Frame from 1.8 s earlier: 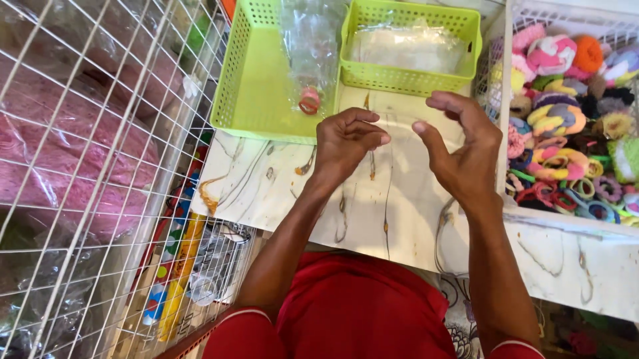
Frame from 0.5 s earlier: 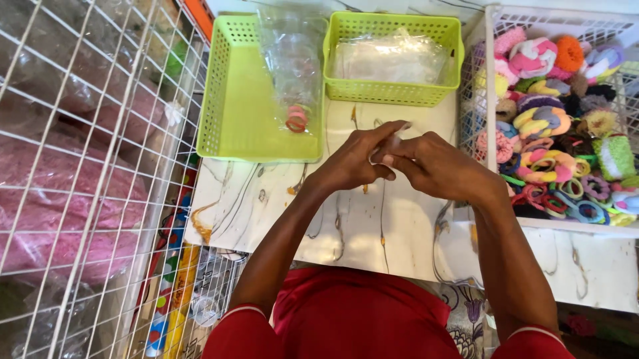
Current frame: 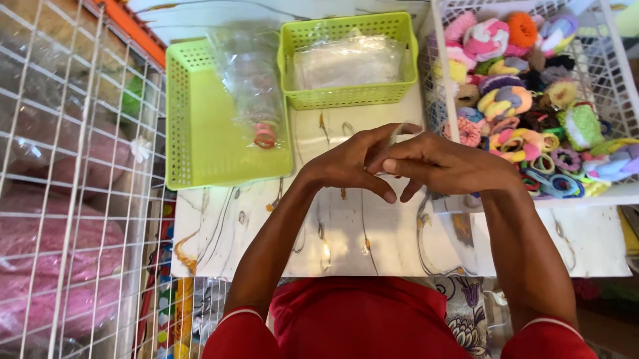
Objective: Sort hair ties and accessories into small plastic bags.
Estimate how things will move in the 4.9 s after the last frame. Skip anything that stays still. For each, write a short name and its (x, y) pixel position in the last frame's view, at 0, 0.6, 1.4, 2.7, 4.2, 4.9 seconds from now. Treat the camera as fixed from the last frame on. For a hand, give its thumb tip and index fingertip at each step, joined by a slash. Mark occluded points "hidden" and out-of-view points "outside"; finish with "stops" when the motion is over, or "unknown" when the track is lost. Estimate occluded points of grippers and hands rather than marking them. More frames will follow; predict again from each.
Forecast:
small clear plastic bag: (389, 155) (433, 127) (494, 112) (386, 133) (252, 130) (255, 134)
dark blue hair tie: hidden hidden (500, 137) hidden (261, 141) (265, 151)
left hand: (392, 202)/(419, 129) (453, 163)/(461, 113) (509, 147)/(515, 102) (388, 148)/(395, 121) (266, 145)/(237, 132) (268, 143)/(238, 131)
right hand: (383, 163)/(372, 174) (516, 121)/(510, 117) (516, 140)/(510, 128) (392, 119)/(398, 92) (333, 77)/(337, 58) (348, 85)/(347, 66)

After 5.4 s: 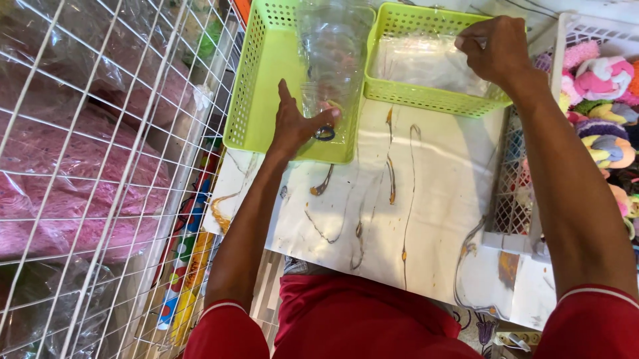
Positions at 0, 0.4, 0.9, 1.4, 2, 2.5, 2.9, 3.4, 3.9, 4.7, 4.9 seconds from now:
small clear plastic bag: (321, 111) (334, 114) stops
small clear plastic bag: (457, 62) (456, 101) (490, 150) (482, 180) (481, 183) (472, 182) (469, 180) (471, 193) (495, 180) (622, 208) (623, 210)
left hand: (338, 115)/(279, 82) (428, 126)/(383, 71) (453, 159)/(462, 147) (460, 177)/(457, 170) (461, 181)/(458, 169) (454, 186)/(466, 162) (443, 181)/(469, 162) (473, 229)/(505, 171) (513, 221)/(522, 181) outside outside
right hand: (465, 42)/(463, 40) (473, 94)/(469, 82) (495, 174)/(527, 143) (501, 196)/(512, 180) (496, 190)/(512, 179) (493, 189)/(496, 181) (483, 193)/(475, 184) (485, 212)/(464, 195) (614, 197)/(594, 181) (617, 247)/(617, 232) outside

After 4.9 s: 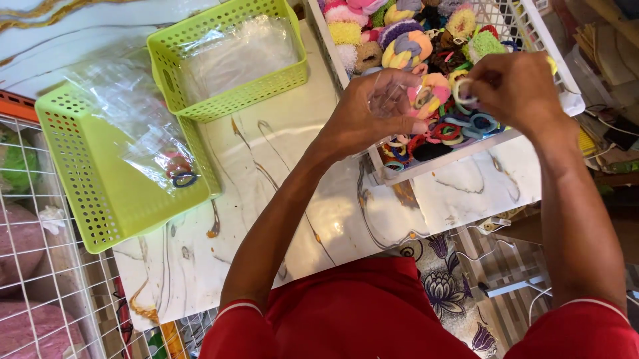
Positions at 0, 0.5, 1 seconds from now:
small clear plastic bag: (391, 100) (367, 108) (274, 138)
pale green hair tie: (464, 92) (425, 43) (256, 134)
left hand: (423, 131)/(418, 89) (399, 142)/(395, 95) (311, 165)/(294, 109)
right hand: (469, 85)/(471, 79) (456, 49)/(446, 48) (282, 123)/(258, 121)

